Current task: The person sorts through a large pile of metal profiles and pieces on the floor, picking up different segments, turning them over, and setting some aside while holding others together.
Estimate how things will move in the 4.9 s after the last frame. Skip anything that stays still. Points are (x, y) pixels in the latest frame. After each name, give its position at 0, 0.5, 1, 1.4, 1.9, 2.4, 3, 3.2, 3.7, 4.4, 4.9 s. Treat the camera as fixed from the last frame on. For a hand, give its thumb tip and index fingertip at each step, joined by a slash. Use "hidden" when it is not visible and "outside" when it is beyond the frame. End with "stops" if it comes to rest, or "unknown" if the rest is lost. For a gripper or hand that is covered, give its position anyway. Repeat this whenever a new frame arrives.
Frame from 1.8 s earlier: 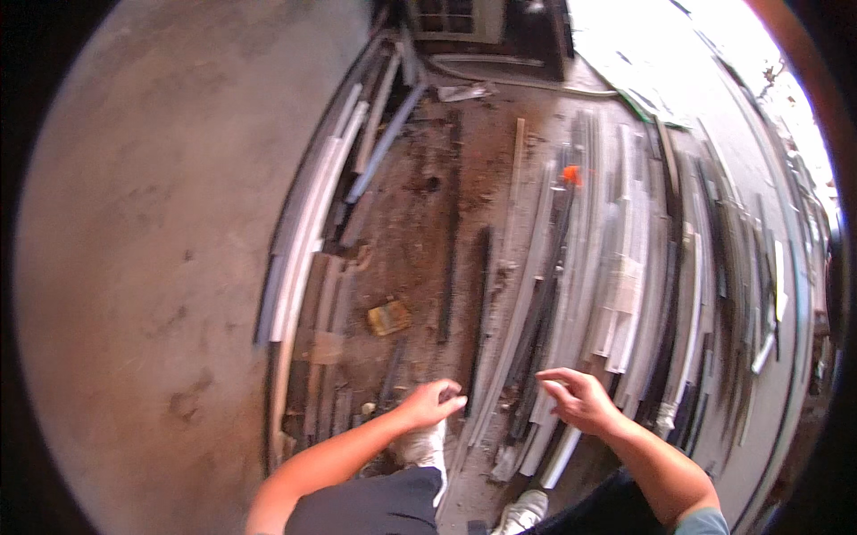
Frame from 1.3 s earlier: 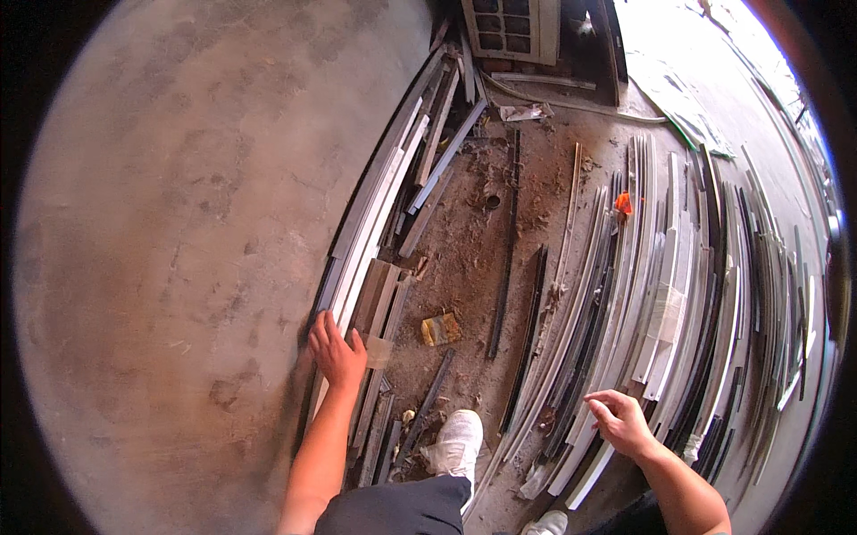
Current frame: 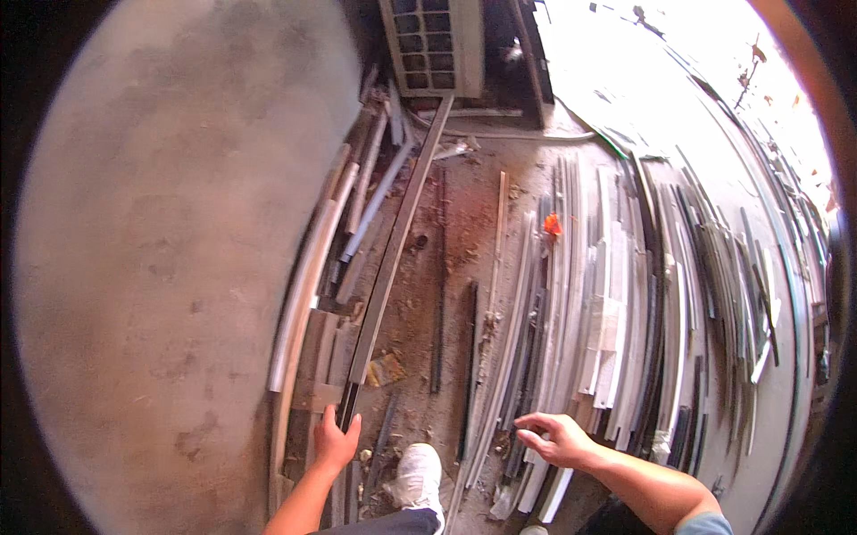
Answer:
long dark gray metal profile: (390, 261) (558, 330) (555, 317) (511, 296) (515, 278) (534, 278) (552, 287) (555, 288) (533, 306) (531, 318) (531, 318)
dark gray metal channel: (400, 234) (595, 295) (584, 323) (565, 329) (604, 311) (720, 284) (755, 314) hidden hidden hidden hidden
left hand: (357, 417)/(341, 410) (421, 466)/(406, 449) (412, 452)/(408, 447) (411, 437)/(406, 438) (420, 422)/(415, 427) (431, 409)/(423, 405) (450, 413)/(445, 415) (468, 416)/(462, 418) (496, 445)/(486, 432) (360, 386)/(347, 367) (303, 384)/(277, 370)
right hand: (519, 435)/(517, 425) (511, 365)/(509, 361) (527, 379)/(518, 369) (529, 407)/(512, 391) (578, 371)/(577, 365) (719, 359)/(730, 348) (711, 357)/(723, 341) (646, 389)/(656, 365) (588, 417)/(591, 397) (561, 431)/(560, 412) (540, 428)/(540, 413)

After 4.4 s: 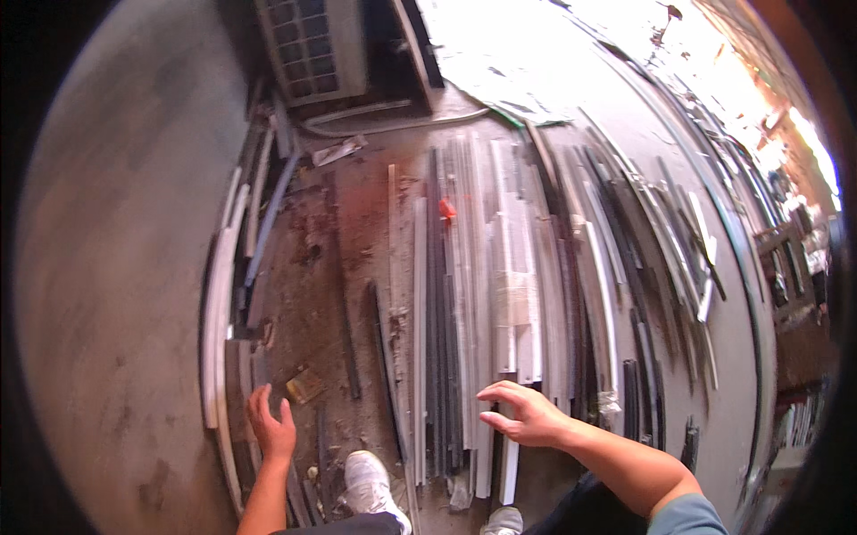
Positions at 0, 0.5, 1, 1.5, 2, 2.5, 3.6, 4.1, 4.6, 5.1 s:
pair of short white profiles: (213, 328) (213, 328) (213, 328) (216, 311) (290, 333) (358, 367) (409, 384) (407, 389) (409, 393) (416, 392)
left hand: (286, 405)/(270, 389) (237, 413)/(211, 404) (227, 400)/(210, 399) (233, 394)/(215, 389) (298, 400)/(330, 390) (353, 394)/(392, 401) (427, 431)/(424, 443) (428, 440)/(421, 446) (414, 435)/(416, 442) (436, 438)/(437, 437)
right hand: (484, 417)/(481, 398) (463, 418)/(460, 402) (458, 416)/(455, 400) (458, 419)/(455, 402) (450, 430)/(446, 412) (440, 443)/(436, 424) (434, 455)/(427, 446) (439, 460)/(435, 450) (449, 465)/(443, 451) (451, 459)/(435, 441)

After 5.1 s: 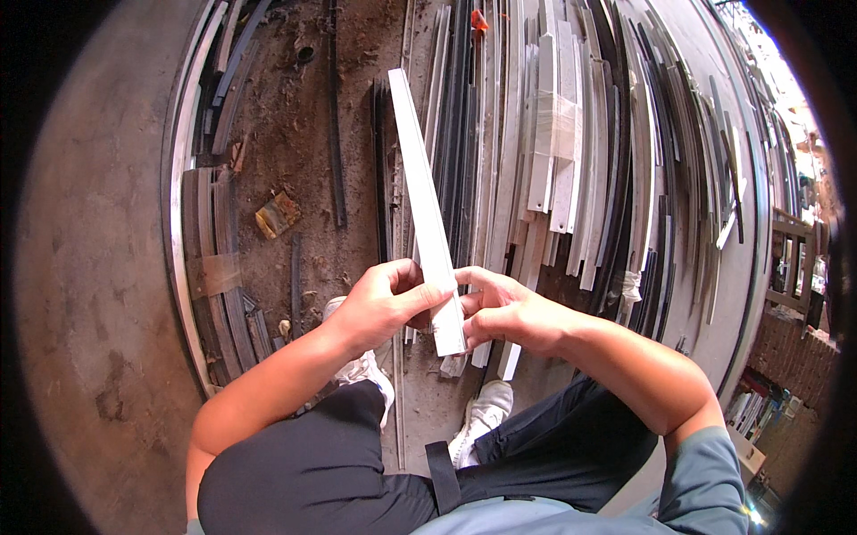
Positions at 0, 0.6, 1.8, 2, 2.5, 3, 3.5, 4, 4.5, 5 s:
pair of short white profiles: (427, 214) (453, 203) (727, 135) (742, 154) hidden hidden hidden hidden hidden hidden
pair of long off-white profiles: (175, 194) (175, 194) (175, 194) (175, 194) (175, 194) (175, 194) (169, 220) (180, 242) (301, 213) (309, 199)
left hand: (446, 286)/(445, 285) (429, 268)/(440, 293) (364, 266)/(366, 273) (362, 269)/(363, 277) (284, 241)/(273, 232) (193, 267)/(177, 270) (182, 268)/(184, 274) (227, 314)/(226, 303) (304, 355)/(295, 319) (282, 320)/(274, 299)
right hand: (464, 320)/(440, 290) (478, 286)/(448, 298) (721, 197)/(729, 194) (748, 211)/(757, 209) (485, 295)/(477, 246) (487, 288)/(483, 250) (473, 295)/(467, 258) (389, 321)/(382, 291) (300, 290)/(300, 279) (321, 280)/(319, 274)

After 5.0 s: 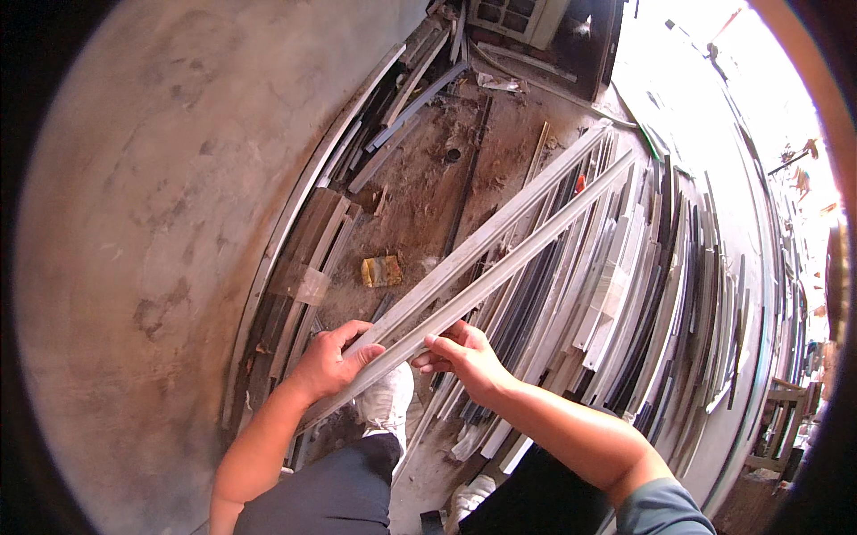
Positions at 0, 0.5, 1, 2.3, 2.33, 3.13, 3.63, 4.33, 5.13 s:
pair of long off-white profiles: (462, 278) (489, 272) (517, 278) (561, 298) (561, 298) (560, 296) (587, 283) (666, 258) (738, 327)
left hand: (382, 351)/(375, 333) (388, 352)/(380, 333) (404, 363)/(389, 336) (426, 395)/(431, 362) (426, 400)/(432, 362) (422, 388)/(442, 374) (413, 397)/(420, 368) (451, 340)/(453, 320) (437, 299)/(441, 278)
right hand: (429, 336)/(422, 331) (440, 339)/(432, 332) (452, 345)/(442, 336) (466, 349)/(461, 348) (466, 349)/(460, 348) (487, 339)/(477, 330) (503, 319)/(494, 315) (529, 276)/(526, 271) (696, 377)/(699, 376)

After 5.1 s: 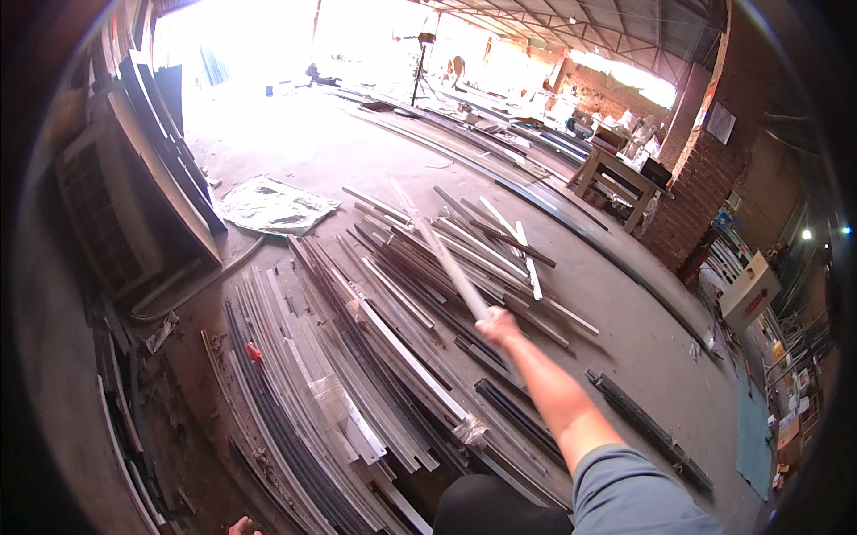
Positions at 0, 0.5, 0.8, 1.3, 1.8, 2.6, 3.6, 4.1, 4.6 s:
pair of long off-white profiles: (449, 265) (490, 250) hidden hidden hidden hidden hidden hidden hidden
long narrow pale metal profile: (123, 461) (123, 461) (123, 461) (123, 461) hidden outside (293, 440) (278, 383) (421, 269)
left hand: (257, 534)/(246, 519) outside outside outside outside outside outside outside/(291, 520) outside/(270, 527)
right hand: (479, 324)/(485, 315) (406, 393)/(405, 365) (323, 517)/(296, 486) outside/(307, 533) outside/(304, 532) outside (317, 400)/(318, 400) (284, 496)/(293, 484) (465, 336)/(474, 332)

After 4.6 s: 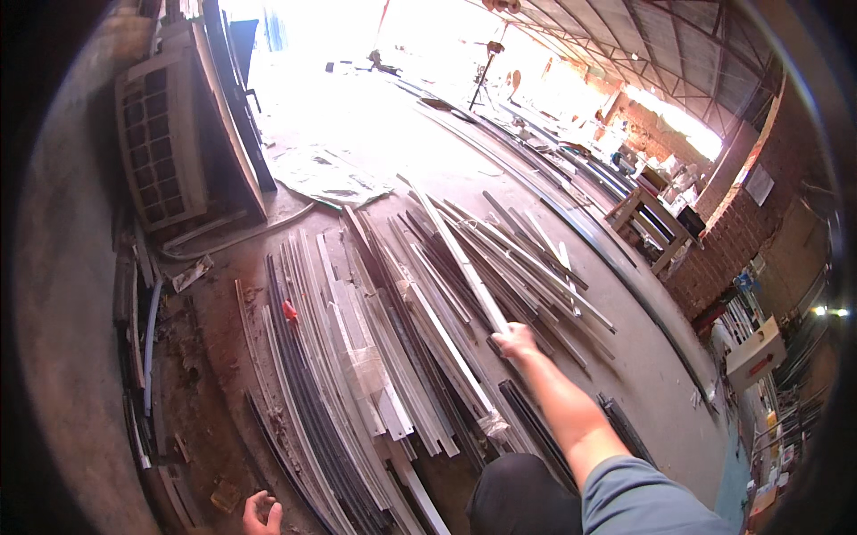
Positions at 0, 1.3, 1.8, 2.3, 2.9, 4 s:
long narrow pale metal profile: (462, 265) (502, 306) stops
thin black metal strip: hidden hidden hidden (126, 488) (113, 482) (416, 278)
left hand: (277, 505)/(268, 492) outside outside (159, 525)/(158, 523) (158, 518)/(158, 515) (281, 532)/(279, 522)
right hand: (492, 335)/(500, 333) (335, 499)/(318, 471) (335, 507)/(315, 481) (338, 508)/(320, 482) (334, 512)/(319, 487) (442, 332)/(441, 319)

